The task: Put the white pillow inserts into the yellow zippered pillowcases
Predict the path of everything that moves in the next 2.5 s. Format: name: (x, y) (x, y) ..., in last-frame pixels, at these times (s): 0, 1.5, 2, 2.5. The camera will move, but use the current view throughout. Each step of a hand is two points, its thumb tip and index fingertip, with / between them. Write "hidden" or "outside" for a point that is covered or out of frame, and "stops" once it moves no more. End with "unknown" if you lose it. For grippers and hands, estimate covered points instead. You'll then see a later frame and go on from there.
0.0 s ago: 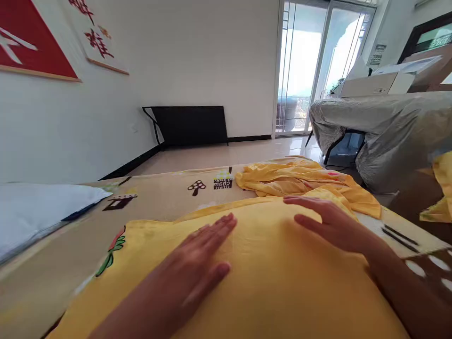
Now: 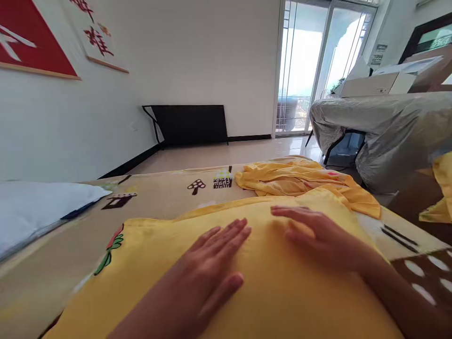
stuffed yellow pillow with carrot print: (244, 268) (239, 294) (247, 315) outside
right hand: (286, 229)/(274, 210) (402, 274)/(383, 280) (451, 313)/(426, 299) (244, 247)/(249, 250)

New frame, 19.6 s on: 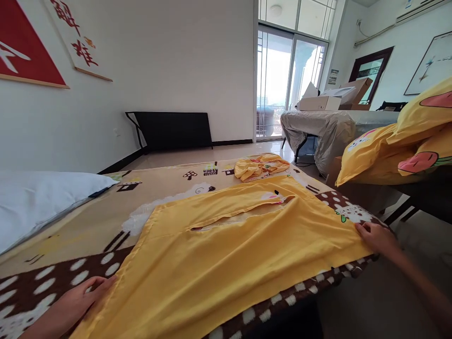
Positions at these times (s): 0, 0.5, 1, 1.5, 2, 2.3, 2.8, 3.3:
left hand: (118, 274)/(114, 290) (144, 236)/(138, 244) (143, 233)/(136, 241) (145, 228)/(131, 232) unknown
right hand: (354, 223)/(360, 232) (309, 198)/(315, 200) unknown

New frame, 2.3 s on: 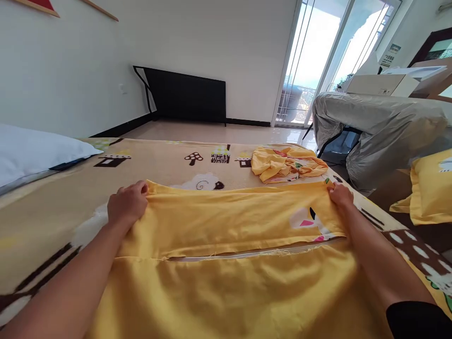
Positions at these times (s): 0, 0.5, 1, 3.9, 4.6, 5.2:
empty yellow zippered pillowcase: (237, 273) (241, 271) (237, 261) (255, 296) (254, 280) (256, 285)
left hand: (142, 191)/(146, 192) (243, 210)/(245, 201) unknown
right hand: (331, 187)/(334, 185) (250, 209)/(243, 200) (319, 199)/(319, 190) (416, 337)/(398, 322) (323, 247)/(319, 246) (324, 240)/(323, 241)

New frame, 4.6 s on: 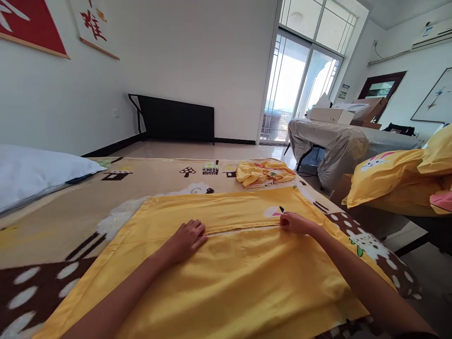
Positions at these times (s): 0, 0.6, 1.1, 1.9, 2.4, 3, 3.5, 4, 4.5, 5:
empty yellow zippered pillowcase: (237, 254) (237, 256) (238, 255) (229, 256) (231, 261) (233, 259) (236, 264) (231, 262) (233, 266) (234, 255)
left hand: (209, 236)/(203, 240) (197, 231)/(191, 237) (198, 232)/(198, 236) outside/(252, 308) (257, 291)/(262, 291) (212, 255)/(217, 236) (166, 263)/(175, 243) (253, 255)/(256, 240) outside/(328, 321) (232, 220)/(232, 224)
right hand: (284, 227)/(282, 227) (285, 222)/(285, 223) (284, 220)/(284, 223) (285, 273)/(275, 251) (283, 267)/(275, 247) (271, 239)/(268, 224) (326, 237)/(322, 225) (280, 267)/(274, 244) (262, 260)/(252, 244) (266, 216)/(262, 219)

